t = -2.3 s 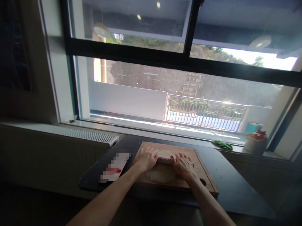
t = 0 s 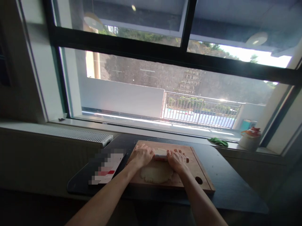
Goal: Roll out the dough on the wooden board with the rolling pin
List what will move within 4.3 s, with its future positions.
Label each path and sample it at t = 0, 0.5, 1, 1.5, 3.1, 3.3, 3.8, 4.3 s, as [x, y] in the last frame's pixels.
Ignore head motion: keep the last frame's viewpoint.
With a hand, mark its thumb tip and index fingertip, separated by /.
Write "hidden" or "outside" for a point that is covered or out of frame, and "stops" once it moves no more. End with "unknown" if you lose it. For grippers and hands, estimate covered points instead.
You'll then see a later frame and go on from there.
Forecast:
wooden rolling pin: [160, 158] [160, 162] [160, 166] [160, 160] [173, 157] [167, 160] [172, 157] [173, 157]
left hand: [154, 149]/[151, 154] [152, 158]/[152, 158] [151, 166]/[151, 159] [152, 150]/[153, 151] [171, 153]/[170, 149] [164, 155]/[164, 149] [172, 151]/[171, 147] [171, 150]/[171, 150]
right hand: [169, 150]/[169, 155] [171, 160]/[170, 161] [171, 169]/[171, 165] [169, 152]/[170, 156] [184, 167]/[182, 163] [180, 171]/[178, 163] [186, 167]/[183, 165] [184, 167]/[183, 167]

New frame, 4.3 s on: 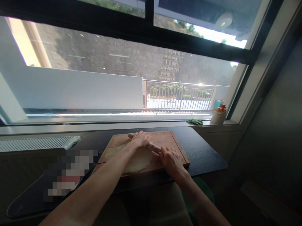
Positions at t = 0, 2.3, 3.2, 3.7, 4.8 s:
wooden rolling pin: [151, 146] [139, 153] [138, 156] [131, 162] [126, 165]
left hand: [150, 139]/[150, 139] [139, 139]/[137, 140] [138, 140]/[137, 137] [132, 144]/[130, 141] [129, 144]/[127, 141]
right hand: [161, 153]/[161, 153] [147, 164]/[144, 155] [151, 171]/[146, 160] [144, 182]/[135, 168] [138, 186]/[130, 174]

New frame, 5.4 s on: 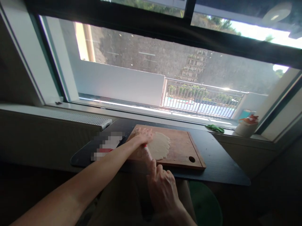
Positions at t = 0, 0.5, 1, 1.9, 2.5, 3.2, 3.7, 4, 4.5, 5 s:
wooden rolling pin: [147, 153] [148, 154] [142, 153] [148, 149] [150, 146] [149, 145] [147, 146] stops
left hand: [154, 134]/[153, 132] [154, 133]/[151, 130] [148, 135]/[148, 133] [146, 136]/[145, 134] [153, 133]/[150, 130] [154, 132]/[150, 128] [148, 137]/[146, 132] [150, 132]/[148, 129] [147, 141]/[146, 143] [148, 137]/[146, 132]
right hand: [153, 175]/[153, 162] [154, 174]/[155, 162] [143, 179]/[145, 162] [162, 164]/[159, 155] [164, 155]/[161, 151] [163, 152]/[161, 150] [156, 159]/[159, 148] [160, 143]/[163, 143] [160, 154]/[161, 150] [159, 147]/[161, 147]

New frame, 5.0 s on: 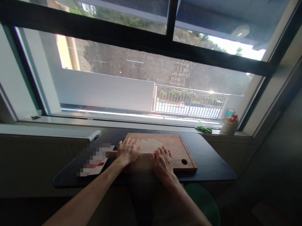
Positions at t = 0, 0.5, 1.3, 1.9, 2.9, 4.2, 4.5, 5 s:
wooden rolling pin: [139, 155] [139, 154] [140, 156] [141, 157] [142, 153] [143, 149] [142, 147] [143, 150]
left hand: [140, 146]/[138, 140] [141, 145]/[139, 141] [141, 145]/[139, 143] [140, 150]/[139, 146] [142, 144]/[140, 141] [144, 143]/[143, 143] [145, 138]/[144, 142] [145, 142]/[143, 145]
right hand: [152, 154]/[154, 154] [153, 153]/[154, 155] [154, 152]/[155, 152] [153, 158]/[156, 154] [154, 147]/[156, 151] [156, 143]/[157, 147] [158, 139]/[158, 142] [158, 143]/[158, 147]

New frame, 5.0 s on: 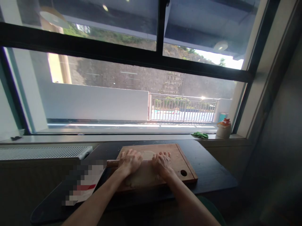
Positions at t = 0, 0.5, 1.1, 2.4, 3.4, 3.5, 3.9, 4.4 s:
wooden rolling pin: [140, 163] [140, 160] [140, 158] [140, 159] [144, 153] [144, 152] [143, 154] [144, 151]
left hand: [142, 155]/[140, 158] [142, 153]/[140, 158] [141, 147]/[139, 152] [144, 158]/[143, 154] [146, 152]/[143, 149] [146, 150]/[144, 147] [144, 156]/[142, 150] [146, 147]/[144, 147]
right hand: [155, 154]/[155, 158] [156, 152]/[156, 156] [156, 147]/[156, 151] [153, 152]/[154, 155] [155, 149]/[156, 153] [155, 148]/[156, 152] [154, 151]/[156, 153] [157, 145]/[157, 149]

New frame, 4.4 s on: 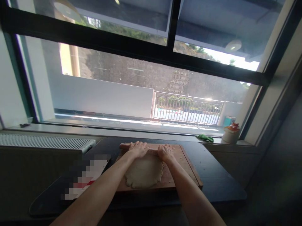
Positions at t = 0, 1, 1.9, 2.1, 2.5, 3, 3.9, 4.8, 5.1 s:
wooden rolling pin: [147, 151] [147, 150] [153, 155] [154, 156] [148, 160] [148, 151] [141, 162] [142, 164] [142, 161]
left hand: [150, 146]/[147, 146] [148, 144]/[146, 144] [155, 150]/[156, 149] [153, 152]/[154, 152] [150, 157]/[152, 152] [149, 148]/[148, 150] [143, 161]/[142, 158] [142, 163]/[143, 159] [142, 159]/[143, 155]

